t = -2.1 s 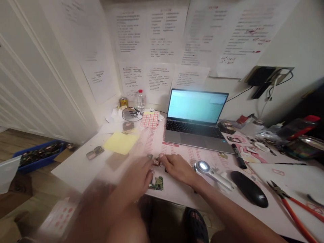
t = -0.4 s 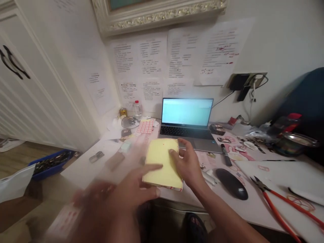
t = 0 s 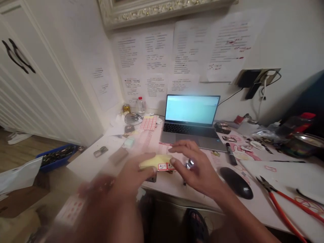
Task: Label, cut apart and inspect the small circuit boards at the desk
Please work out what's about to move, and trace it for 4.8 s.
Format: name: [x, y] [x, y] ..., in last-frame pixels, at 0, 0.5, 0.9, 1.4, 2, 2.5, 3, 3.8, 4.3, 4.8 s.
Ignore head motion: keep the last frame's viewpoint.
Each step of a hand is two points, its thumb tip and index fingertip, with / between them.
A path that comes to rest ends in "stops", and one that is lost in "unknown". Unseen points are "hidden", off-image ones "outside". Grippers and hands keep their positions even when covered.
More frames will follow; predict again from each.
yellow label backing sheet: [156, 163] [155, 156] [156, 165] [156, 186] [154, 191] [152, 194] [165, 212] [152, 206] [154, 210] [152, 212]
red-bordered white label: [163, 166] [162, 149] [162, 150] [165, 154] [163, 160] [162, 166] [170, 164] stops
red-bordered white label: hidden hidden hidden hidden hidden hidden [169, 227] [172, 206] stops
left hand: [159, 167]/[155, 153] [157, 149]/[158, 147] [157, 147]/[159, 150] [161, 151]/[161, 159] [162, 152]/[158, 162] [161, 154]/[159, 165] [166, 204]/[163, 211] [166, 187]/[166, 191] [167, 189]/[167, 189] [168, 189]/[166, 190]
right hand: [173, 156]/[169, 150] [167, 152]/[164, 148] [169, 150]/[166, 152] [172, 152]/[169, 156] [170, 160]/[166, 160] [168, 167]/[164, 172] [175, 164]/[176, 168] [174, 167]/[178, 171] [175, 168]/[178, 172] [174, 167]/[175, 173]

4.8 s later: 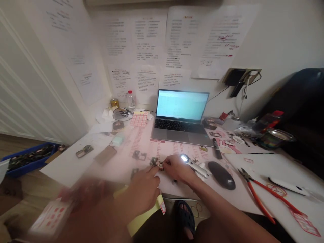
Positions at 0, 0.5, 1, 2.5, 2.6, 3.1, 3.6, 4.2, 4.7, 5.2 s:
yellow label backing sheet: [142, 216] [143, 217] [144, 218] [157, 193] [159, 194] [159, 199] [155, 200] [156, 204] [153, 203] [114, 164]
red-bordered white label: [163, 207] [165, 207] [171, 206] [157, 166] [157, 167] [156, 166] [155, 168] [155, 168] [159, 163] [159, 161]
left hand: [159, 190]/[157, 190] [160, 190]/[158, 189] [161, 187]/[160, 184] [153, 168]/[156, 169] [155, 169]/[156, 170] [157, 167]/[159, 164] [159, 169]/[159, 167] [153, 165]/[156, 164] [155, 170]/[154, 169] unknown
right hand: [165, 166]/[166, 172] [164, 167]/[166, 163] [166, 165]/[166, 163] [165, 163]/[159, 166] [165, 163]/[159, 167] [169, 165]/[159, 163] [165, 163]/[159, 164] [163, 166]/[159, 167] [160, 162]/[162, 168] [159, 159]/[165, 168]

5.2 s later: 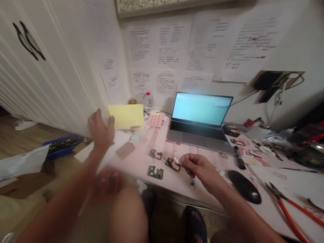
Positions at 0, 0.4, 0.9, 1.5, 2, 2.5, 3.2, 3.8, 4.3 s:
yellow label backing sheet: [136, 157] [117, 136] stops
green circuit board: [155, 173] [155, 173] [152, 164] [155, 165] [148, 166] [152, 168] [157, 171] stops
red-bordered white label: [178, 160] [159, 163] [174, 148] [155, 157] [165, 151] [157, 175] [162, 171] [160, 175] [159, 175]
right hand: [178, 158]/[183, 167] [161, 162]/[165, 168] [174, 146]/[180, 157] [161, 157]/[159, 162] [171, 151]/[168, 155] [157, 168]/[159, 158] [164, 167]/[167, 175] [164, 174]/[164, 179] [165, 173]/[164, 179]

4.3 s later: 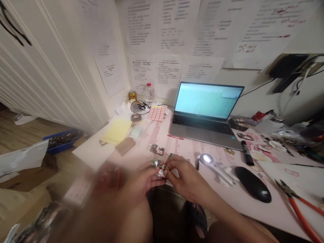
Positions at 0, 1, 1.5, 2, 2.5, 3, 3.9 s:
green circuit board: [159, 167] [156, 164] [156, 165] [156, 165] [145, 160] [143, 162] [145, 165]
dark circuit board: [174, 158] [174, 158] [174, 158] [174, 158] [174, 158] [174, 157] [165, 156]
red-bordered white label: [178, 162] [178, 162] [178, 162] [178, 162] [178, 162] [179, 159] [170, 156]
red-bordered white label: [161, 173] [159, 168] [160, 169] [159, 170] [150, 161] [144, 164] [148, 167]
left hand: [164, 166]/[163, 163] [164, 165]/[161, 160] [164, 168]/[162, 161] [164, 171]/[161, 161] [149, 159]/[147, 156] [138, 156]/[140, 155] [137, 155]/[144, 156]
right hand: [168, 170]/[167, 176] [163, 169]/[164, 160] [156, 171]/[156, 167] [158, 167]/[160, 170] [175, 155]/[175, 150] [180, 161]/[178, 160] [162, 156]/[160, 151]

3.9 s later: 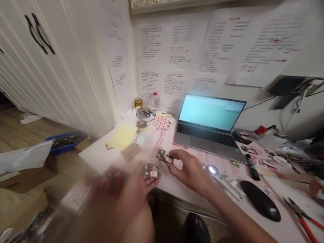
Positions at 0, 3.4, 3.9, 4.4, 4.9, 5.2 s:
green circuit board: [151, 171] [190, 159] [179, 160] stops
lighted handheld magnifier: [222, 180] [222, 180] [221, 175] [200, 172] [195, 170] [194, 171]
left hand: [144, 161]/[150, 163] [186, 162]/[181, 155] [181, 162]/[175, 155] stops
right hand: [169, 164]/[167, 158] [187, 167]/[189, 150] [222, 179]/[222, 177] [203, 174]/[200, 165] [199, 172]/[195, 164] [197, 173]/[194, 164]

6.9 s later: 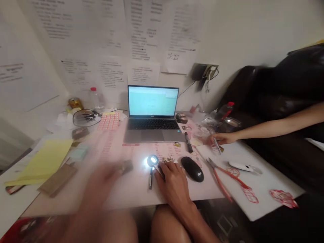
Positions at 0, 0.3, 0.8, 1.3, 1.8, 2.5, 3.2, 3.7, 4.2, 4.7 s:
green circuit board: [126, 167] [125, 166] [126, 163] hidden hidden [107, 161] [99, 186] [107, 176] [113, 174] [113, 172]
right hand: [159, 168]/[160, 163] [166, 157]/[169, 157] [175, 152]/[169, 155] [197, 120]/[199, 117] [186, 127]/[187, 123] [112, 165]/[106, 162] [103, 197]/[102, 196] [125, 178]/[117, 185] [124, 180]/[120, 160] [122, 188]/[115, 162]

